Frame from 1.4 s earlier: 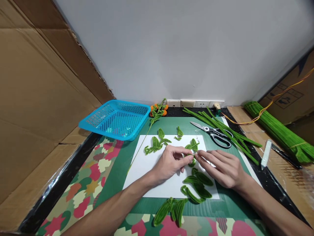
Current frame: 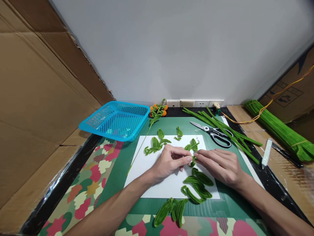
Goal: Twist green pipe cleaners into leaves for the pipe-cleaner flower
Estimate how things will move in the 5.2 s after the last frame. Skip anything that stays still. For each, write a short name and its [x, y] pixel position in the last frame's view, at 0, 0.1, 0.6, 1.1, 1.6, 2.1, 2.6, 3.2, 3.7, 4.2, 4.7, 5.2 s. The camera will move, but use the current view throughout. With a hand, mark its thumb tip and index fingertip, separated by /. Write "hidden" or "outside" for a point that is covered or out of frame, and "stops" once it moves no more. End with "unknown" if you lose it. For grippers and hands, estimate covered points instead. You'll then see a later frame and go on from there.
left hand: [195, 159]/[194, 165] [195, 159]/[194, 164] [192, 158]/[194, 161] [194, 157]/[193, 164] [188, 163]/[195, 162] [195, 154]/[192, 164] [197, 159]/[193, 162] [190, 170]/[198, 166] [197, 157]/[195, 165] [197, 161]/[197, 167] [192, 163]/[191, 167] [197, 158]/[193, 166]
right hand: [204, 161]/[196, 157] [204, 161]/[196, 158] [195, 154]/[195, 159] [197, 155]/[193, 158] [192, 157]/[194, 165] [200, 159]/[197, 164] [201, 160]/[197, 163] [195, 157]/[198, 167] [201, 161]/[197, 162] [200, 162]/[197, 168] [194, 158]/[198, 166] [200, 161]/[195, 163]

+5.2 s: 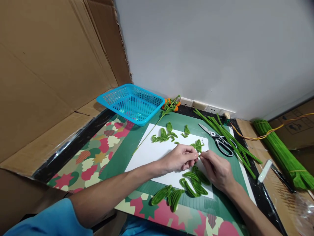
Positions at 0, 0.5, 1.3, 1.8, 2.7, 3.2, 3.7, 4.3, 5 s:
left hand: [203, 154]/[196, 161] [201, 157]/[199, 161] [205, 154]/[198, 160] [194, 161]/[194, 166] [199, 155]/[196, 159] stops
right hand: [203, 159]/[198, 159] [202, 156]/[202, 165] [204, 159]/[200, 161] [199, 157]/[199, 166] [200, 154]/[201, 161] [202, 155]/[201, 162] [201, 155]/[198, 155] [200, 155]/[198, 160] [199, 155]/[198, 160]

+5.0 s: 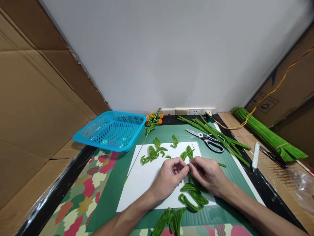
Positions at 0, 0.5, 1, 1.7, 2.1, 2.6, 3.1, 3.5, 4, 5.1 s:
left hand: [191, 168]/[187, 174] [188, 172]/[183, 177] [190, 167]/[187, 170] [189, 163]/[188, 162] [189, 164]/[188, 164] [191, 166]/[187, 166] [189, 164]/[184, 163] [190, 165]/[186, 165] stops
right hand: [192, 165]/[193, 171] [190, 168]/[194, 178] [192, 166]/[190, 167] [192, 166]/[193, 173] [192, 166]/[191, 170] [192, 168]/[191, 170] [192, 168]/[190, 169] [193, 167]/[189, 166] stops

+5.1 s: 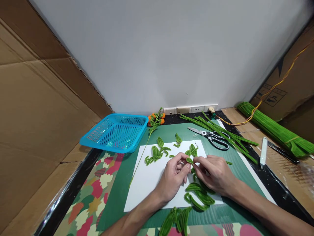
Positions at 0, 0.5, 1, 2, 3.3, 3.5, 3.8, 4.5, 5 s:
left hand: [192, 163]/[191, 164] [191, 160]/[191, 165] [190, 159]/[190, 169] [192, 161]/[193, 175] [192, 161]/[190, 176] stops

